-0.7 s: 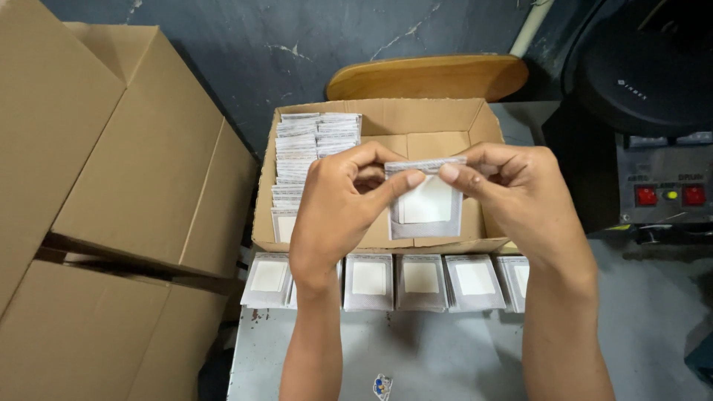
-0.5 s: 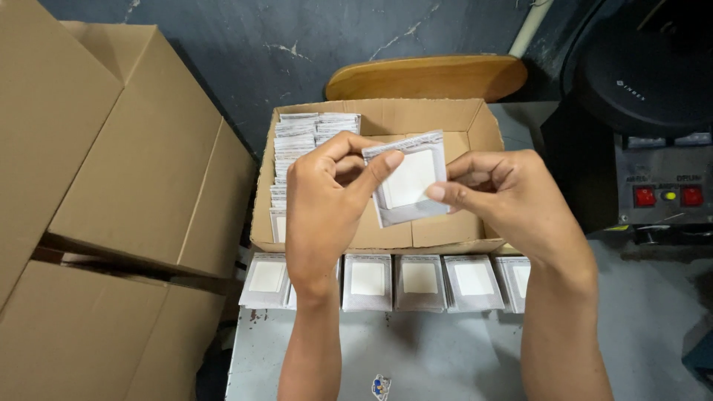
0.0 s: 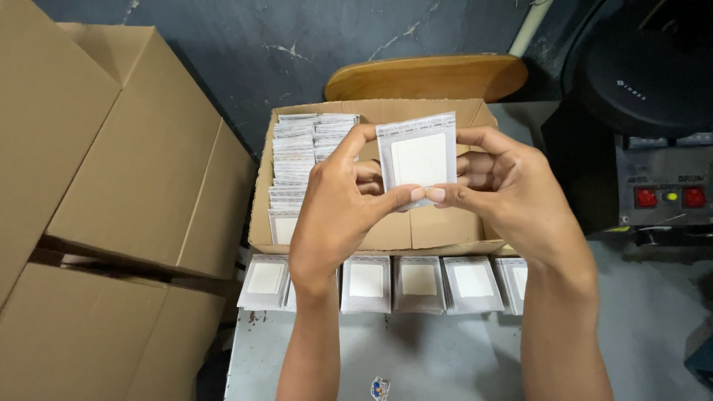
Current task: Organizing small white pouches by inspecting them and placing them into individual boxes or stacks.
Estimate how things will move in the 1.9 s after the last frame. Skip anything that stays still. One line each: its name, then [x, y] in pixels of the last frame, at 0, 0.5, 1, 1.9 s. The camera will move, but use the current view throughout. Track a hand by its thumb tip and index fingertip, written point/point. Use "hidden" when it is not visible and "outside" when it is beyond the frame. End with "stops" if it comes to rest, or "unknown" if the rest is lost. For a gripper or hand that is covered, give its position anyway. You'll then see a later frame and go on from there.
small white pouch: [418, 159] [416, 185] [416, 221] [407, 232]
left hand: [423, 190]/[397, 148] [397, 198]/[390, 139] [399, 214]/[406, 173] [405, 194]/[410, 176]
right hand: [429, 196]/[435, 142] [440, 214]/[436, 140] [423, 211]/[426, 204] [431, 222]/[419, 208]

